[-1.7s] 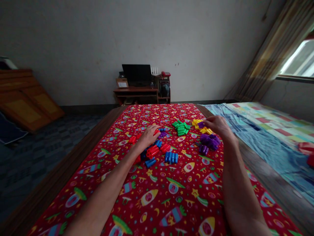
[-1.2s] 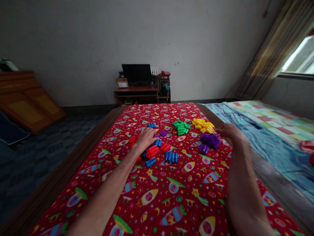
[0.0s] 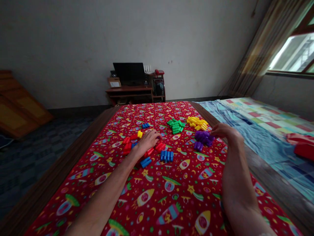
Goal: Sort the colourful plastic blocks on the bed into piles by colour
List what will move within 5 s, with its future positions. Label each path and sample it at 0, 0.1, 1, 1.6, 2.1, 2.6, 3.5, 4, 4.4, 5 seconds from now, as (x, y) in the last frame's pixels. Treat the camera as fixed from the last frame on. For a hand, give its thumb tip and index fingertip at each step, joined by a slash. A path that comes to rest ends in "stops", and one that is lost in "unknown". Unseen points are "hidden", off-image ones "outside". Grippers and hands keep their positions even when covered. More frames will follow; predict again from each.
purple plastic block: (159, 136) (159, 135) (187, 135) hidden hidden hidden hidden hidden hidden hidden
red plastic block: (160, 147) (160, 147) (160, 147) (160, 147) (160, 147) (160, 147) hidden hidden (166, 155) (166, 146)
blue plastic block: (167, 156) (167, 156) (167, 156) (167, 156) (157, 156) (159, 158) (170, 166) (170, 155) (172, 160) hidden
left hand: (157, 139)/(160, 137) (156, 137)/(161, 134) (152, 129)/(154, 127) (128, 136)/(130, 132) (121, 137)/(124, 134) (127, 139)/(132, 136) (150, 154)/(154, 151) (140, 159)/(144, 158) (142, 159)/(145, 157) (152, 163)/(158, 160)

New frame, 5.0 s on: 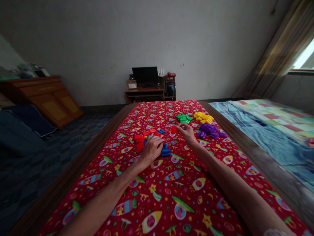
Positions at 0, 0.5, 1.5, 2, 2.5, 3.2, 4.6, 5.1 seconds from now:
red plastic block: (174, 130) (184, 132) stops
red plastic block: hidden (141, 145) (141, 139) stops
left hand: (161, 141)/(166, 140) (141, 151)/(140, 147) (138, 133)/(140, 132) (132, 133)/(136, 133) (136, 135)/(139, 136) stops
right hand: (176, 127)/(178, 129) (189, 132)/(187, 134) (186, 129)/(187, 129) (195, 129)/(196, 122) (199, 131)/(201, 130) (201, 124)/(202, 124) (207, 123)/(207, 120) (207, 120)/(205, 115)

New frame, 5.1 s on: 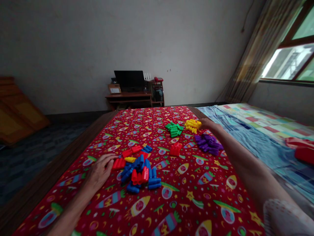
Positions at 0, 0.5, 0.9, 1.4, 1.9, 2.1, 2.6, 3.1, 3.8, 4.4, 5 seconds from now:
red plastic block: (137, 177) (137, 177) (137, 177) (137, 177) (137, 177) (137, 177) (141, 177) (180, 145) hidden hidden hidden
red plastic block: (119, 164) (119, 164) (119, 164) (119, 164) (118, 164) (120, 164) (102, 180) (110, 173) (129, 169) (133, 163) (175, 144)
left hand: (113, 160)/(117, 160) (113, 160)/(118, 159) (113, 160)/(119, 158) (113, 160)/(119, 158) (121, 163)/(125, 157) (126, 165)/(126, 156) (144, 167)/(147, 152) (112, 174)/(115, 168) (141, 167)/(142, 166) (137, 167)/(137, 165) (143, 155)/(146, 152)

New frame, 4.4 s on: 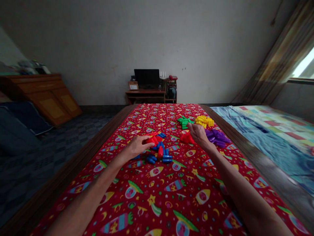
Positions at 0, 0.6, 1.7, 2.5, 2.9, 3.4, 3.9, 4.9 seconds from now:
red plastic block: (153, 140) (185, 131) hidden hidden hidden hidden hidden hidden
red plastic block: hidden hidden (153, 135) (158, 133) (152, 136) (179, 136) hidden hidden
red plastic block: (160, 151) (160, 151) (160, 151) (160, 151) (160, 151) (160, 151) (165, 141) hidden
left hand: (155, 144)/(154, 144) (158, 138)/(160, 137) (151, 135)/(153, 133) (163, 133)/(163, 125) (155, 137)/(155, 136) (168, 141)/(164, 137) (165, 145)/(166, 138) (142, 139)/(143, 137)
right hand: (186, 124)/(187, 134) (187, 125)/(186, 131) (183, 132)/(179, 132) (175, 132)/(174, 133) (185, 131)/(184, 135) (179, 136)/(177, 140) (179, 134)/(179, 138) (173, 133)/(173, 138)

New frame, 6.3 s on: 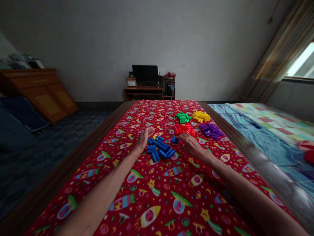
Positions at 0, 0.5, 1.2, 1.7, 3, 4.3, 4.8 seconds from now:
yellow plastic block: (155, 137) (155, 137) (155, 137) (155, 137) (155, 137) hidden (162, 129)
blue plastic block: (175, 140) (201, 142) (201, 142) (201, 142) hidden hidden hidden
blue plastic block: (170, 153) (170, 153) (204, 148) (207, 148) hidden hidden hidden
left hand: (148, 127)/(154, 128) (148, 127)/(155, 129) (149, 127)/(156, 130) (149, 127)/(155, 132) (151, 127)/(156, 133) (142, 128)/(144, 126) (145, 129)/(146, 129)
right hand: (179, 144)/(175, 142) (178, 154)/(175, 146) (199, 148)/(196, 146) (170, 151)/(167, 148) (179, 143)/(178, 145) (152, 142)/(150, 142) (162, 135)/(156, 132)

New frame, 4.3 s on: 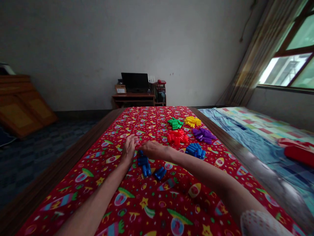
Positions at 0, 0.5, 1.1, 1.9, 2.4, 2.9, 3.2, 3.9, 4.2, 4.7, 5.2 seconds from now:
blue plastic block: (141, 153) (141, 153) (141, 153) (137, 155) (164, 152) (191, 150) hidden hidden hidden hidden hidden
blue plastic block: (143, 161) (143, 161) (143, 161) (143, 161) (143, 161) (143, 161) (143, 161) (187, 156) hidden hidden hidden
blue plastic block: (160, 173) (160, 173) (160, 173) (160, 173) (160, 173) (160, 173) (160, 173) (160, 173) (160, 173) (189, 151) hidden
right hand: (145, 152)/(142, 153) (156, 143)/(148, 140) (192, 114)/(191, 111) (138, 158)/(136, 156) (164, 146)/(157, 147) (198, 144)/(194, 141) (157, 157)/(155, 156) (187, 157)/(182, 158) (169, 168)/(163, 164) (185, 152)/(179, 146) (198, 147)/(195, 139)

